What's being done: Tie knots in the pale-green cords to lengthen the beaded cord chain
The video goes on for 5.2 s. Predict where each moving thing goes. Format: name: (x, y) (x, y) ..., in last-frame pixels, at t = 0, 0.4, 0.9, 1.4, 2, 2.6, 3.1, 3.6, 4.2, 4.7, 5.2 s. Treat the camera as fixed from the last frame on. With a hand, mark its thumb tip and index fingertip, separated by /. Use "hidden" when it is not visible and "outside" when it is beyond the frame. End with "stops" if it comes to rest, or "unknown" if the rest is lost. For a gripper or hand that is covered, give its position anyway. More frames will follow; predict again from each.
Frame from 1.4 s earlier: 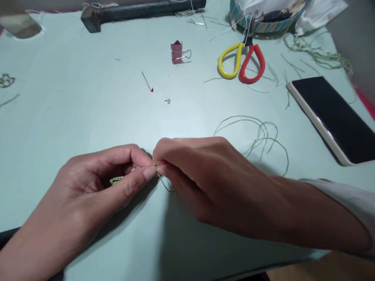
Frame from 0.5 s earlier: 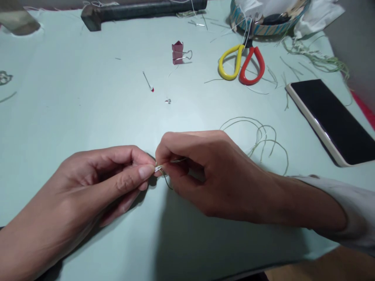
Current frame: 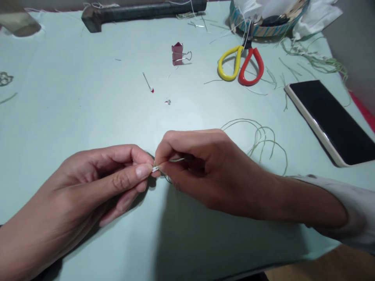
pale-green beaded cord chain with loose strands: (154, 169) (157, 164) (158, 158) (155, 161) (153, 161) (156, 169) (158, 172) (155, 166) (152, 162) (151, 161) (160, 174)
left hand: (153, 167)/(149, 183) (152, 170)/(150, 174) (152, 154)/(150, 161) (160, 161)/(148, 172) (158, 166)/(148, 173) (154, 168)/(147, 174) (158, 162)/(152, 167) (155, 166)/(147, 178) (158, 164)/(151, 171) (158, 165)/(153, 170) (159, 176)/(151, 193)
right hand: (167, 162)/(177, 183) (165, 169)/(174, 183) (173, 156)/(178, 177) (185, 155)/(193, 177) (184, 169)/(177, 193) (161, 144)/(148, 150) (200, 139)/(209, 158) (183, 162)/(186, 171) (169, 184)/(161, 190) (161, 202)/(156, 203) (185, 151)/(169, 175)

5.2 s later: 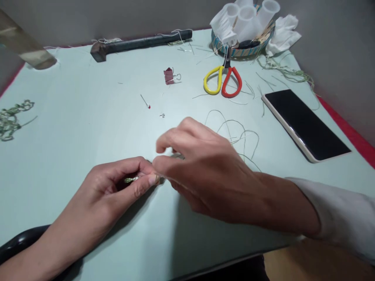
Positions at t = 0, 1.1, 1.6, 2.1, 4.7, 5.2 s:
pale-green beaded cord chain with loose strands: (157, 176) (152, 171) (158, 182) (154, 180) (151, 168) (144, 179)
left hand: (156, 179)/(150, 194) (123, 197)/(144, 166) unknown
right hand: (175, 157)/(164, 177) (146, 155)/(159, 173) (147, 174)/(155, 190) (157, 161)/(166, 174) (176, 151)/(180, 154) (181, 140)/(179, 145)

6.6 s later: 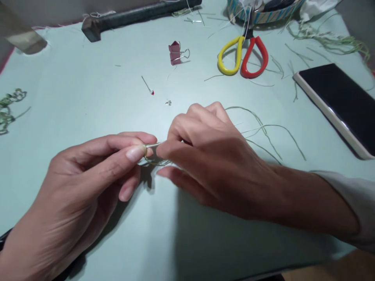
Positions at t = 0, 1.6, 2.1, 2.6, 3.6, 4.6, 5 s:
pale-green beaded cord chain with loose strands: (145, 150) (154, 156) (158, 155) (159, 155) (156, 153) (145, 147) (145, 145)
right hand: (173, 149)/(160, 163) (166, 151)/(165, 163) (175, 148)/(169, 163) (177, 148)/(169, 164) (171, 149)/(165, 162) (168, 154)/(176, 177) (160, 152)/(174, 179)

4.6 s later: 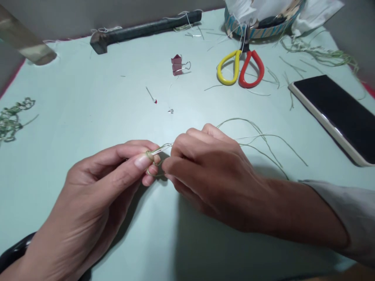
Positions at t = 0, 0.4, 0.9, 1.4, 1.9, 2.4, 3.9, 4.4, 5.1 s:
pale-green beaded cord chain with loose strands: (150, 155) (150, 153) (140, 149) (147, 149) (156, 157) (158, 159) (159, 157) (157, 161) (161, 162)
left hand: (161, 158)/(154, 164) (160, 150)/(156, 158) (160, 147)/(150, 161) (157, 147)/(150, 159) (162, 152)/(151, 154) (153, 160)/(162, 166) (148, 161)/(151, 170) (153, 162)/(150, 173) (169, 169)/(158, 171)
right hand: (172, 162)/(179, 184) (164, 160)/(177, 187) unknown

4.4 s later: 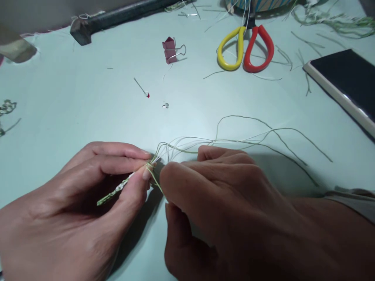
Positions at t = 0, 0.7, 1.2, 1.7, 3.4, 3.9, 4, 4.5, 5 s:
pale-green beaded cord chain with loose strands: (150, 165) (154, 168) (159, 172) (156, 167) (135, 167) (138, 165) (138, 164) (147, 170) (143, 171)
left hand: (145, 167)/(144, 179) (165, 174)/(152, 178) (151, 176)/(158, 187) (154, 169)/(146, 177) (154, 166)/(135, 187) (156, 163)/(135, 183) (157, 166)/(137, 183) (157, 170)/(144, 188) (166, 165)/(151, 184)
right hand: (175, 201)/(154, 212) (167, 179)/(181, 205) (174, 154)/(161, 148) (178, 155)/(170, 174) outside/(113, 10) (163, 168)/(180, 193) (168, 167)/(179, 199) (163, 207)/(186, 233) (167, 181)/(169, 201)

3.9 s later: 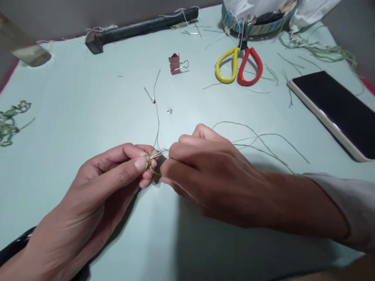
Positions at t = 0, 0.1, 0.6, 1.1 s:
pale-green beaded cord chain with loose strands: (148, 160) (148, 160) (155, 165) (153, 165)
left hand: (164, 159)/(145, 175) (165, 161)/(148, 175) (164, 165)/(153, 179) (173, 160)/(160, 175)
right hand: (168, 164)/(182, 186) (173, 163)/(181, 191) (168, 195)/(186, 220) (172, 173)/(173, 192)

